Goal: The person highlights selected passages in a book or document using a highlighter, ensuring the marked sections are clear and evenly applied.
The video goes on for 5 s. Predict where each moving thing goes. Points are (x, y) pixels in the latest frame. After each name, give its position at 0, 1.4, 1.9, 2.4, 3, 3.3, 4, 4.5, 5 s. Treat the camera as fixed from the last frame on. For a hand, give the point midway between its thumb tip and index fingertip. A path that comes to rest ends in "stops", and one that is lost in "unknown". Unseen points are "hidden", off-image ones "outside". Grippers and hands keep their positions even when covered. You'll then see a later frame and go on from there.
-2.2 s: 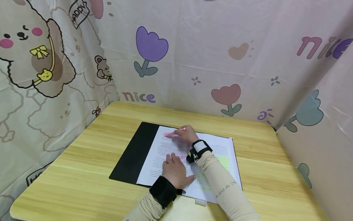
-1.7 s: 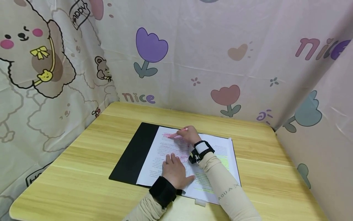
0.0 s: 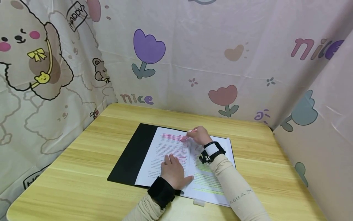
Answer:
pink highlighter: (188, 136) (179, 131) (173, 133) (172, 134) (172, 135) (172, 134) (176, 134) (178, 135) (181, 135)
right hand: (187, 138) (179, 133) (172, 136) (169, 136) (171, 137) (171, 137) (176, 137) (177, 138) (180, 138)

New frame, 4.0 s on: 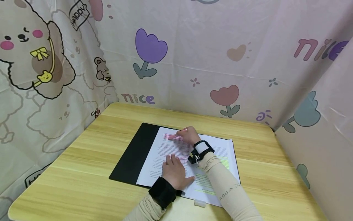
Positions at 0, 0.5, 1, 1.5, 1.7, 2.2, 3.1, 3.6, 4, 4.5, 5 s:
pink highlighter: (177, 134) (179, 135) (182, 135) (186, 136) (187, 136) (189, 137) (189, 137) (190, 138) (191, 133) (174, 135) (173, 135)
right hand: (177, 137) (178, 138) (181, 138) (186, 138) (187, 138) (189, 139) (188, 139) (189, 139) (186, 135) (172, 137) (171, 137)

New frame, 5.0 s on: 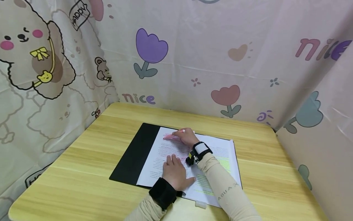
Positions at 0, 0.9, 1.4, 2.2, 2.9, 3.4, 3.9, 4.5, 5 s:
pink highlighter: (173, 135) (173, 135) (176, 136) (183, 137) (186, 138) (189, 139) (189, 139) stops
right hand: (172, 138) (173, 137) (176, 138) (181, 141) (186, 141) stops

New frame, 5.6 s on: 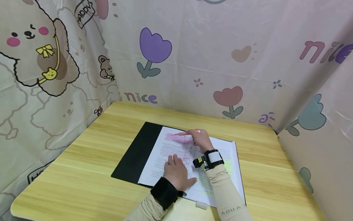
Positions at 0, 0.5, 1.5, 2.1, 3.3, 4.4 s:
pink highlighter: (185, 133) (181, 135) (177, 136) stops
right hand: (184, 136) (180, 137) (175, 137) (174, 138) stops

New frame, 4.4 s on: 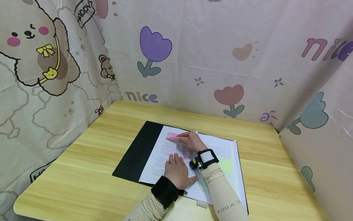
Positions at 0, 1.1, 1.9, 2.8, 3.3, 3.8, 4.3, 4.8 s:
pink highlighter: (178, 138) (181, 139) (183, 139) (186, 139) (188, 139) (189, 140) (191, 140) (192, 140)
right hand: (174, 139) (178, 140) (180, 140) (184, 141) (186, 141) (187, 141) (189, 141) (191, 141)

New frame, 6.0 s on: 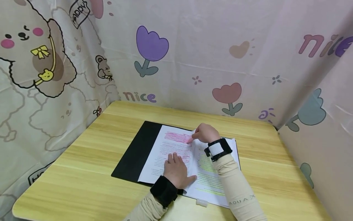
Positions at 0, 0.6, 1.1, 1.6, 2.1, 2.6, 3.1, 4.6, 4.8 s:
pink highlighter: (191, 139) (190, 140) (192, 141) (187, 126) (192, 130) (192, 134) (192, 135) (190, 137) (189, 137)
right hand: (191, 140) (188, 138) (188, 138) (185, 126) (191, 129) (188, 134) (186, 137) (184, 140) (183, 140)

